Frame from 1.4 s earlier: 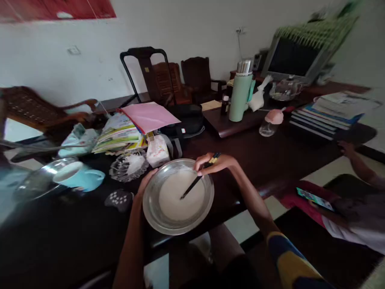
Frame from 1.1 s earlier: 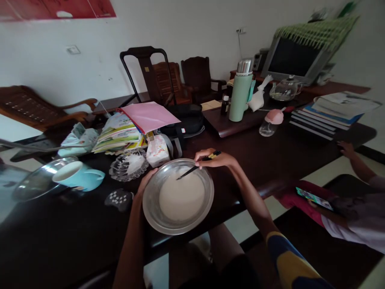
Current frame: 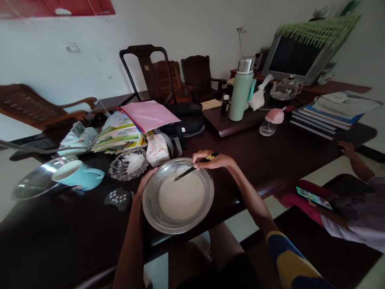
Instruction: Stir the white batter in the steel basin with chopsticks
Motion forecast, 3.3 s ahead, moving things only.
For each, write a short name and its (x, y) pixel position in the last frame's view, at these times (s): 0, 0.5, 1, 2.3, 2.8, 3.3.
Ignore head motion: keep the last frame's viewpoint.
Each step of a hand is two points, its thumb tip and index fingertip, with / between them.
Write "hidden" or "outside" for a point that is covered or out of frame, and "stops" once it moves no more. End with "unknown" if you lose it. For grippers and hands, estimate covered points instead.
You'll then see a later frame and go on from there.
black chopsticks with yellow ends: (196, 167) (192, 173) (196, 179) (196, 168) (196, 173) (192, 176)
right hand: (194, 168)/(197, 170) (192, 175)/(194, 175) (196, 180)/(196, 178) (194, 170)/(196, 171) (194, 174)/(197, 174) (193, 177)/(195, 176)

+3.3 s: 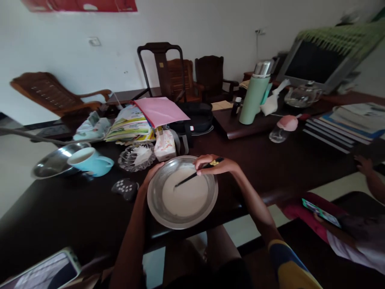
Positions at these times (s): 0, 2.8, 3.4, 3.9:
black chopsticks with yellow ends: (198, 173) (209, 172) (200, 168) (204, 167)
left hand: (169, 160)/(168, 164) (77, 267)/(78, 245) (61, 262)/(76, 251) (57, 262)/(73, 250)

